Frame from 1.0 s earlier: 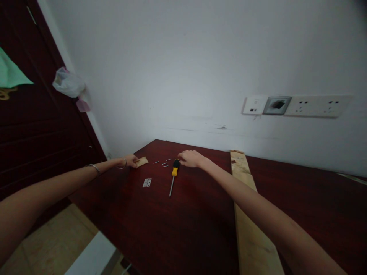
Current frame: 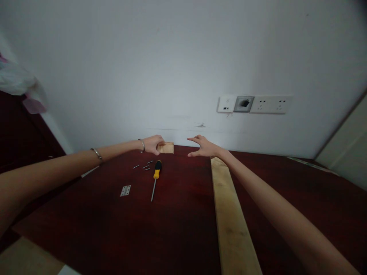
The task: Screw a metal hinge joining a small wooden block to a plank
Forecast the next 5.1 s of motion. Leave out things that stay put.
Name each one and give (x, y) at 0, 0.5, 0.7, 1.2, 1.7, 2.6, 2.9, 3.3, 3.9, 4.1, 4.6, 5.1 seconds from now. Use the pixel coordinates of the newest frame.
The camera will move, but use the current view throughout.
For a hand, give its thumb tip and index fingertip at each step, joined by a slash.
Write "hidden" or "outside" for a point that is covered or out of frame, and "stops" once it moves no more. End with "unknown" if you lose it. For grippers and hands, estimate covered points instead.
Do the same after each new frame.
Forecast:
small wooden block: (166, 147) (195, 157) (197, 158) (199, 165) (201, 179) stops
left hand: (159, 153)/(163, 147) (186, 163)/(194, 155) (188, 163)/(196, 155) (195, 174)/(199, 161) (197, 187)/(198, 174) (201, 189)/(200, 177) (201, 189)/(200, 177) (201, 189)/(200, 178) (201, 189)/(200, 178) (201, 189)/(200, 177) (201, 189)/(201, 174) (226, 226)/(238, 209)
right hand: (189, 156)/(188, 139) (200, 169)/(201, 152) (203, 168)/(203, 154) (205, 175)/(205, 161) (207, 189)/(205, 173) (208, 190)/(207, 175) (208, 188)/(206, 172) (221, 180)/(219, 164) (219, 178)/(218, 164) (219, 178)/(218, 165) (219, 171)/(220, 161) (210, 162)/(217, 156)

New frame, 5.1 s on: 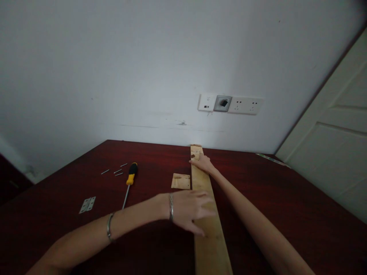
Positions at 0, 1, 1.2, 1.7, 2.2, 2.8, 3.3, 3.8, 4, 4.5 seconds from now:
left hand: (202, 233)/(215, 212) (200, 272)/(224, 249) (201, 271)/(224, 248) (201, 269)/(226, 248) (188, 200)/(190, 181) (181, 192)/(182, 178) stops

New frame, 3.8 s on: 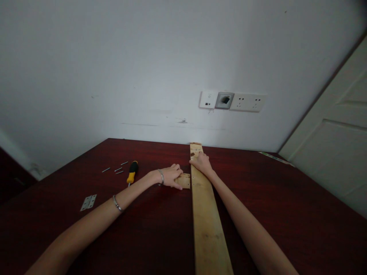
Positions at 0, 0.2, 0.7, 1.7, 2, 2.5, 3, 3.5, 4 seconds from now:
silver metal hinge: (88, 202) (88, 202) (88, 202) (88, 202) (89, 203) (90, 204) (91, 203) (90, 203) (112, 184)
left hand: (181, 191)/(181, 177) (181, 191)/(182, 177) (182, 191)/(182, 176) (96, 193)/(103, 181) (82, 215)/(92, 196) (82, 215)/(88, 203) (88, 212)/(93, 200) (89, 209)/(91, 202) (110, 191)/(115, 179)
right hand: (190, 161)/(198, 155) (190, 161)/(198, 155) (190, 161)/(198, 155) (118, 195)/(115, 175) (90, 214)/(89, 188) (88, 214)/(89, 191) (89, 211)/(90, 193) (89, 211)/(90, 194) (126, 178)/(124, 162)

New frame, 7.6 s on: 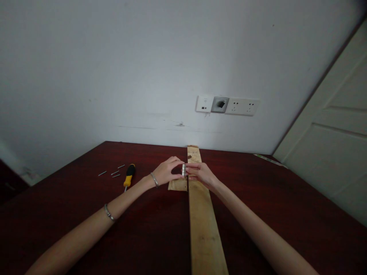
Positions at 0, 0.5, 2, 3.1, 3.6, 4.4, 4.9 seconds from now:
left hand: (183, 177)/(185, 165) (186, 178)/(188, 166) (183, 167)/(184, 166) (184, 169)/(185, 168) (184, 165)/(184, 167) (186, 165)/(187, 167) (184, 168)/(186, 166)
right hand: (184, 170)/(182, 167) (183, 170)/(183, 169) (187, 165)/(188, 165) (198, 154)/(197, 155) (192, 160)/(192, 161) (184, 170)/(185, 172) (188, 169)/(188, 171)

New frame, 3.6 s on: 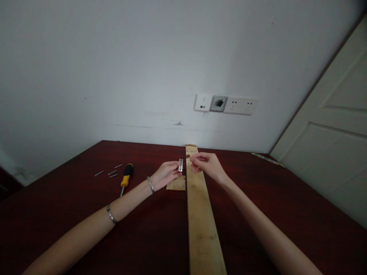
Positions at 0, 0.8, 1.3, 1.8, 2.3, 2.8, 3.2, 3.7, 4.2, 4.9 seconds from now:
silver metal hinge: (181, 165) (183, 167) (184, 166) (183, 167) (182, 167) (182, 169) (182, 168) (186, 163) (188, 166) (186, 178)
left hand: (182, 165)/(182, 166) (184, 165)/(186, 166) (182, 167)/(184, 166) (182, 168)/(184, 168) (183, 168)/(183, 168) (183, 170)/(184, 169) (183, 169)/(184, 168) (185, 175)/(187, 155) (186, 175)/(187, 162) (183, 185)/(185, 175)
right hand: (190, 159)/(190, 161) (183, 169)/(183, 171) (186, 168)/(186, 170) (185, 174)/(184, 160) (185, 176)/(184, 162) (184, 178)/(183, 166) (186, 175)/(185, 164) (189, 171)/(185, 160) (190, 174)/(187, 163) (190, 185)/(188, 175)

